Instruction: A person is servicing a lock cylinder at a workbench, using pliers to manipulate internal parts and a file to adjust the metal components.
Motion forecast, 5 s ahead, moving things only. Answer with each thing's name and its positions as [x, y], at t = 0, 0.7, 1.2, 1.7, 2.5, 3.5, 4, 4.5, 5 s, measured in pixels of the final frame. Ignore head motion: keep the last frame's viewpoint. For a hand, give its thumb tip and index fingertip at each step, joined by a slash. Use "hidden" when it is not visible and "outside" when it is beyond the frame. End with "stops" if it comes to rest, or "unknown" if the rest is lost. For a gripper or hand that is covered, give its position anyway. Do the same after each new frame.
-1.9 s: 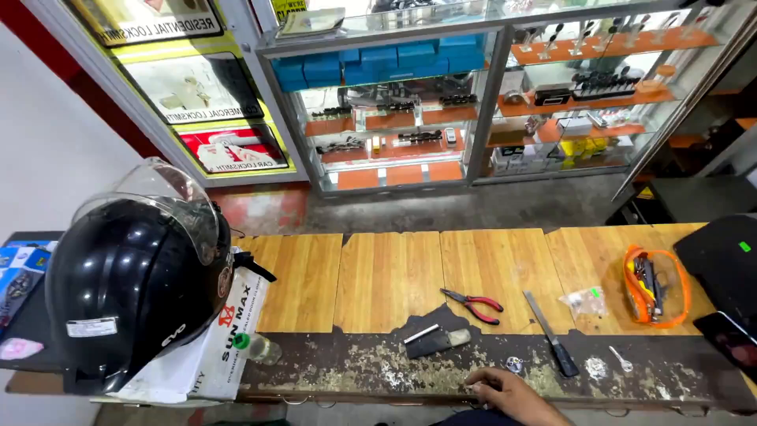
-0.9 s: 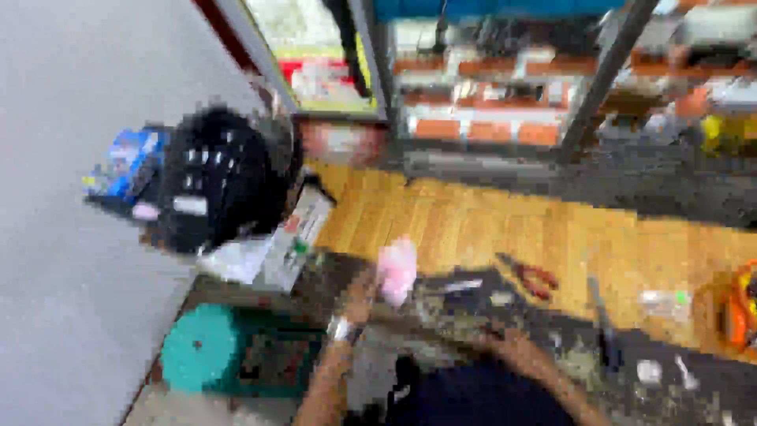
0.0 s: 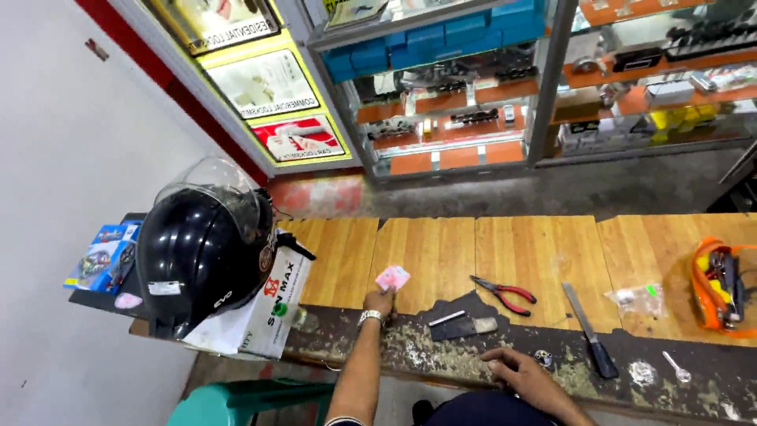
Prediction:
red-handled needle-nose pliers: [504, 293] [499, 294] [499, 292] [522, 320] [514, 348] [482, 354] [496, 330] [493, 336] [491, 335]
small silver metal tube: [447, 318] [447, 318] [447, 318] [456, 319] [447, 314] [428, 305] [463, 349] [466, 355] [459, 357]
left hand: [393, 284]/[395, 302] [443, 327]/[440, 318] [451, 322]/[444, 308] [457, 321]/[453, 312] [451, 322]/[447, 314] [431, 303]/[437, 299] [467, 361]/[471, 352] [470, 365]/[471, 356] [461, 366]/[466, 355]
right hand: [493, 363]/[480, 362] [499, 301]/[507, 290] [499, 307]/[508, 286] [524, 317]/[510, 315] [512, 346]/[499, 335] [487, 371]/[466, 350] [486, 338]/[483, 337] [482, 340]/[477, 337] [479, 342]/[475, 339]

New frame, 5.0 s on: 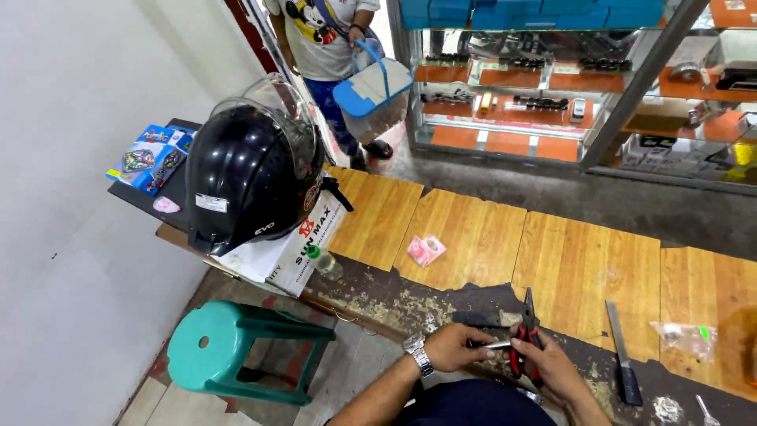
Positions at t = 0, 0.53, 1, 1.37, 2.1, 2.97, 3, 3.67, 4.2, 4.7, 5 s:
red-handled needle-nose pliers: [528, 333] [524, 336] [526, 340] [542, 346] [522, 352] [455, 345] [453, 345] [436, 358] [492, 396] [552, 424] outside
small silver metal tube: [493, 346] [490, 346] [496, 348] [482, 323] [481, 312] [415, 308] [414, 309] [409, 315] [461, 337] [506, 359] [522, 378]
left hand: [493, 355]/[498, 345] [491, 352]/[497, 346] [499, 346]/[497, 346] [485, 328]/[486, 323] [489, 316]/[492, 314] [424, 311]/[424, 313] [422, 312]/[422, 314] [421, 317]/[423, 317] [474, 348]/[473, 339] [523, 373]/[519, 362] [536, 392]/[532, 379]
right hand: [513, 336]/[506, 331] [512, 340]/[505, 335] [515, 347]/[507, 338] [532, 358]/[523, 340] [522, 366]/[500, 347] [454, 358]/[440, 336] [452, 358]/[438, 337] [434, 382]/[415, 362] [495, 420]/[469, 407] outside outside/[556, 425]

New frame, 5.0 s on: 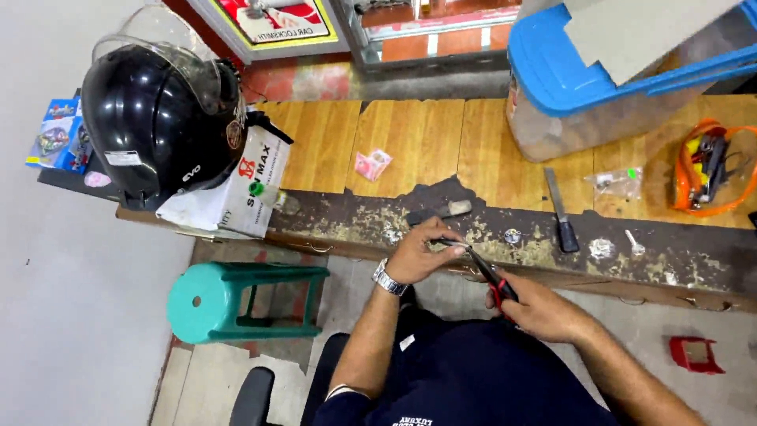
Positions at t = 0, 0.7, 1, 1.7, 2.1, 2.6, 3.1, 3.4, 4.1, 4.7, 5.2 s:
red-handled needle-nose pliers: [496, 282] [517, 263] [458, 260] [449, 261] [455, 261] [451, 254] [526, 254] [466, 260] [467, 262] [474, 264] [504, 275]
small silver metal tube: [451, 244] [417, 219] [417, 212] [423, 215] [425, 212] [429, 208] [413, 203] [430, 205] [441, 214] [443, 216] [440, 209]
left hand: [463, 251]/[461, 243] [425, 223]/[430, 221] [424, 213]/[432, 213] [434, 223]/[437, 217] [433, 222]/[435, 213] [437, 215]/[441, 207] [420, 205]/[426, 200] [435, 204]/[442, 205] [447, 221]/[451, 215] [451, 223]/[453, 218] [445, 220]/[448, 211]
right hand: [501, 305]/[487, 275] [504, 282]/[482, 255] [462, 281]/[440, 257] [453, 284]/[431, 270] [461, 280]/[439, 268] [450, 277]/[432, 265] [508, 265]/[499, 235] [472, 281]/[447, 252] [476, 281]/[448, 269] [479, 286]/[460, 274] [501, 290]/[489, 265]

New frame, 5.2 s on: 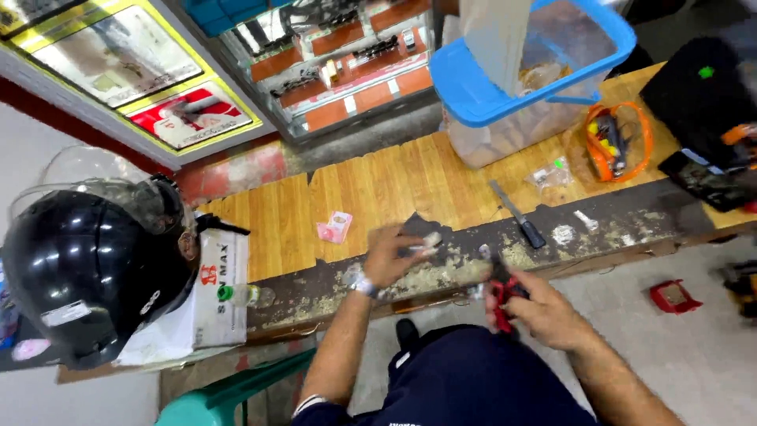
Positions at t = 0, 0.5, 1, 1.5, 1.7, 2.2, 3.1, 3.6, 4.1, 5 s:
red-handled needle-nose pliers: [503, 289] [509, 281] [465, 287] [463, 290] [466, 287] [469, 290] [494, 294] [481, 284] [470, 293] [473, 291]
small silver metal tube: [419, 247] [412, 246] [425, 246] [426, 250] [428, 251] [429, 251] [423, 252] [414, 251] [422, 254] [423, 270]
left hand: [428, 256]/[427, 247] [420, 244]/[423, 241] [431, 246]/[437, 244] [437, 254]/[437, 247] [438, 254]/[438, 246] [439, 255]/[438, 247] [427, 258]/[426, 246] [418, 250]/[425, 248] [431, 260]/[430, 251] [431, 276]/[428, 265]
right hand: [506, 304]/[486, 284] [508, 288]/[492, 267] [469, 308]/[442, 292] [475, 314]/[439, 293] [478, 313]/[443, 298] [480, 311]/[448, 303] [503, 314]/[476, 294] [493, 301]/[464, 293] [486, 311]/[459, 306] [494, 309]/[474, 294]

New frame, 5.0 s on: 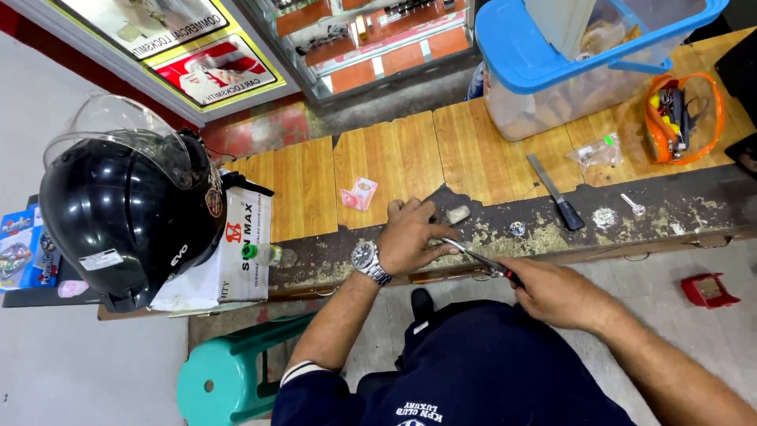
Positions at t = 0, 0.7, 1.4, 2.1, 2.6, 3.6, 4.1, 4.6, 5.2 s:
red-handled needle-nose pliers: [502, 270] [530, 280] [510, 274] [506, 277] [501, 274] [496, 275] [499, 272] [601, 256] [495, 272]
small silver metal tube: [450, 244] [448, 223] [451, 233] [457, 234] [456, 232] [450, 233] [453, 235] [432, 220] [447, 227]
left hand: [457, 251]/[455, 239] [454, 236]/[449, 220] [458, 240]/[456, 229] [462, 243]/[462, 230] [462, 238]/[463, 228] [459, 239]/[462, 229] [462, 239]/[465, 229] [437, 227]/[442, 216] [454, 231]/[459, 223]
right hand: [523, 291]/[501, 273] [542, 296]/[529, 295] [526, 294]/[496, 292] [522, 293]/[492, 288] [515, 295]/[487, 291] [509, 294]/[482, 291] [512, 295]/[492, 294] [588, 274]/[559, 241] [510, 291]/[477, 285]

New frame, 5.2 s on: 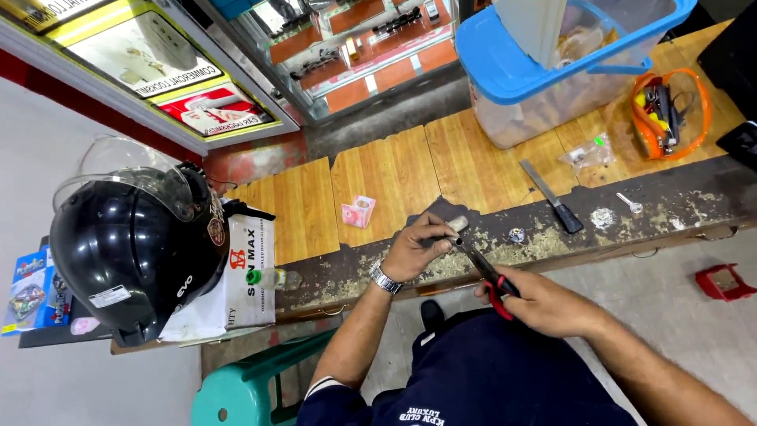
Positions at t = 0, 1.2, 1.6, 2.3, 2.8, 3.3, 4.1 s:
pink folded banknote: [357, 212] [357, 212] [357, 212] [357, 212] [357, 212] [357, 212] [353, 253]
red-handled needle-nose pliers: [494, 280] [533, 280] [535, 264] [509, 263] [509, 265] [509, 260] [503, 282]
small silver metal tube: [445, 239] [425, 220] [441, 224] [467, 233] [466, 235] [413, 234] [370, 244]
left hand: [452, 242]/[457, 234] [428, 231]/[428, 219] [446, 231]/[447, 219] [473, 240]/[472, 227] [471, 242]/[470, 229] [418, 238]/[415, 238] [389, 243]/[373, 239]
right hand: [510, 299]/[478, 295] [542, 299]/[535, 301] [539, 281]/[517, 265] [512, 279]/[492, 266] [514, 283]/[498, 274] [511, 282]/[498, 270] [507, 296]/[488, 282]

